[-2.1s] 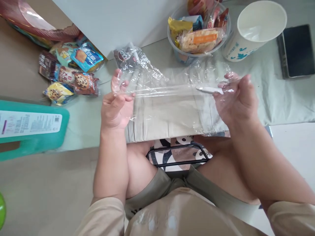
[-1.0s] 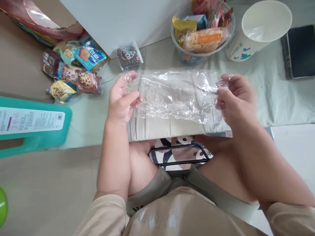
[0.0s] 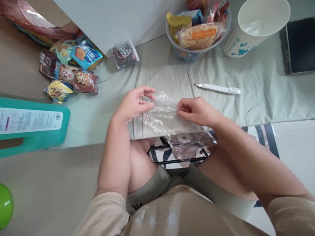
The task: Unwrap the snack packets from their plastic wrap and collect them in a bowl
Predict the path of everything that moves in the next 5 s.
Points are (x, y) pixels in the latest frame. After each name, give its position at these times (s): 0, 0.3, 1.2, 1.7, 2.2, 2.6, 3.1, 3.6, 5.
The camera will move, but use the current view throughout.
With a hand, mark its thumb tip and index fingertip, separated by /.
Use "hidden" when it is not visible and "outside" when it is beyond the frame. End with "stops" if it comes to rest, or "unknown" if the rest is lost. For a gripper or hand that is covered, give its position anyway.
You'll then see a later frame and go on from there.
clear plastic wrap sheet: (172, 123) (176, 101) (171, 89) (178, 106) (175, 100) (175, 89) (176, 94) (176, 93) (176, 97)
left hand: (154, 106)/(154, 91) (143, 78)/(149, 84) (168, 97)/(166, 94) (162, 94)/(162, 97) (163, 98)/(161, 95) (168, 95)/(167, 89) (165, 92)/(162, 91) (164, 97)/(161, 92) (169, 84)/(178, 85)
right hand: (178, 115)/(179, 113) (184, 96)/(191, 93) (185, 91)/(186, 89) (188, 90)/(192, 95) (186, 94)/(194, 71) (187, 90)/(191, 74) (187, 90)/(187, 89) (186, 93)/(191, 87) (186, 94)/(193, 80)

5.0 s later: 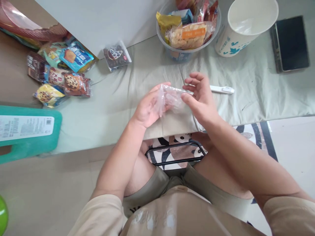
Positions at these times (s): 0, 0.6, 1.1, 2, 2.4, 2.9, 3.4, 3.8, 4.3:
clear plastic wrap sheet: (170, 98) (172, 116) (177, 86) (176, 107) (174, 98) (173, 88) outside (235, 22) hidden
left hand: (162, 86)/(171, 86) (174, 120)/(176, 113) (179, 104)/(175, 93) (167, 99)/(169, 102) (171, 105)/(169, 95) (175, 94)/(165, 89) outside (234, 12)/(244, 17) (226, 31)/(237, 33)
right hand: (179, 95)/(186, 80) (178, 102)/(180, 87) (175, 94)/(180, 94) (179, 97)/(178, 101) (173, 104)/(178, 88) (193, 76)/(199, 73) (286, 29)/(270, 41) (303, 20)/(272, 41) (304, 16)/(269, 43)

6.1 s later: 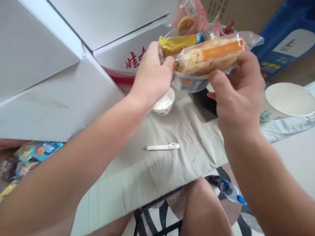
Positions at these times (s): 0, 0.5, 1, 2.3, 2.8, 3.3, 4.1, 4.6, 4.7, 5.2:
clear plastic bowl of snacks: hidden (208, 60) (193, 43) stops
pink scalloped plastic bowl: (10, 144) hidden hidden outside outside (49, 201) (95, 150) stops
white paper cup with teal leaf print: hidden hidden hidden (13, 134) outside (71, 191) (121, 130) (111, 138) (111, 138) (119, 134)

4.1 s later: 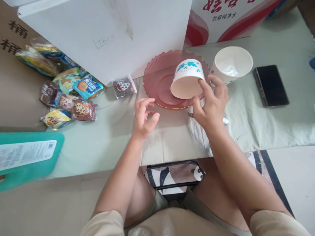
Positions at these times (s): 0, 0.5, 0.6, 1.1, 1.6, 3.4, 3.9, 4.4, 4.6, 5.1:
white paper cup with teal leaf print: (232, 65) (232, 65) (232, 65) (232, 65) (232, 65) (232, 65) (232, 65) (232, 65) (260, 52) outside
white paper cup with teal leaf print: (188, 79) (182, 83) (182, 83) (182, 84) (221, 54) (221, 70) stops
blue and dark brown snack packet: (124, 87) (124, 87) (124, 87) (124, 87) (124, 87) (124, 93) (126, 93) (228, 35) (255, 21) (283, 8)
clear plastic wrap sheet: hidden hidden hidden hidden hidden (124, 93) (126, 93) (239, 32) (263, 18) (290, 6)
left hand: (159, 116)/(154, 101) (168, 113)/(156, 108) (168, 114)/(155, 110) (164, 119)/(154, 115) (157, 115)/(147, 111) (127, 100)/(122, 97) (131, 99)/(113, 94) (232, 49)/(218, 31) (259, 28)/(258, 8) (284, 6)/outside
right hand: (194, 99)/(196, 82) (201, 93)/(212, 68) (195, 98)/(198, 78) (194, 93)/(189, 91) (227, 80)/(219, 79) (202, 107)/(201, 98) (229, 93)/(234, 81) (246, 77)/(254, 63) (253, 66)/(253, 63) (284, 39)/(291, 27)

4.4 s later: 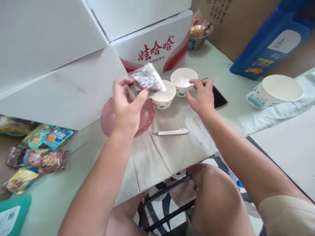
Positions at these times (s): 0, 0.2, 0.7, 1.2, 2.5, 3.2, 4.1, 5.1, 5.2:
white paper cup with teal leaf print: (184, 81) (188, 77) (213, 49) (226, 53) hidden hidden hidden hidden hidden
blue and dark brown snack packet: (146, 81) (174, 61) (194, 47) (156, 126) (130, 169) (128, 160) (116, 164) (136, 167) (136, 166)
clear plastic wrap sheet: (146, 81) (173, 61) (193, 47) (156, 121) (135, 166) (131, 156) (118, 161) (129, 165) (130, 165)
white utility knife: (171, 132) (171, 132) (171, 132) (171, 133) (149, 156) (141, 167) (149, 157) (164, 147) (164, 147)
left hand: (148, 91)/(133, 84) (176, 66)/(167, 57) (190, 48)/(187, 42) (161, 137)/(148, 121) (127, 172)/(121, 153) (137, 168)/(126, 151) (114, 172)/(104, 161) (121, 166)/(118, 164) (121, 167)/(116, 165)
right hand: (188, 94)/(189, 84) (190, 86)/(190, 83) (207, 62)/(207, 54) (177, 133)/(174, 125) (141, 166)/(144, 160) (140, 162)/(143, 176) (152, 159)/(151, 155) (146, 166)/(134, 160) (149, 163)/(138, 161)

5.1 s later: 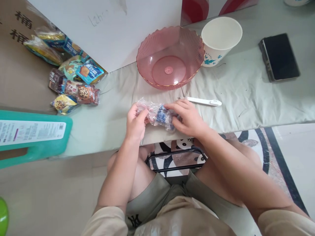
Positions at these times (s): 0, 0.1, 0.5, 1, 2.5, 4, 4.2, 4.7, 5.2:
blue and dark brown snack packet: (163, 115) (162, 115) (164, 112) (164, 113) (164, 113) (172, 114) (188, 110) (163, 60) (169, 73)
clear plastic wrap sheet: (155, 113) (155, 114) (163, 112) (166, 114) (163, 120) (157, 118) (163, 117) (170, 116) (169, 121)
left hand: (149, 110)/(145, 108) (149, 111)/(144, 109) (137, 114)/(131, 108) (150, 115)/(152, 115) (147, 145)/(147, 144) (148, 105)/(155, 99) (151, 108)/(156, 96) (154, 110)/(157, 96) (156, 114)/(160, 99)
right hand: (174, 117)/(163, 109) (176, 115)/(165, 112) (198, 104)/(193, 108) (184, 110)/(181, 108) (184, 128)/(177, 126) (172, 123)/(169, 108) (183, 122)/(185, 105) (169, 74)/(171, 56) (187, 107)/(186, 94)

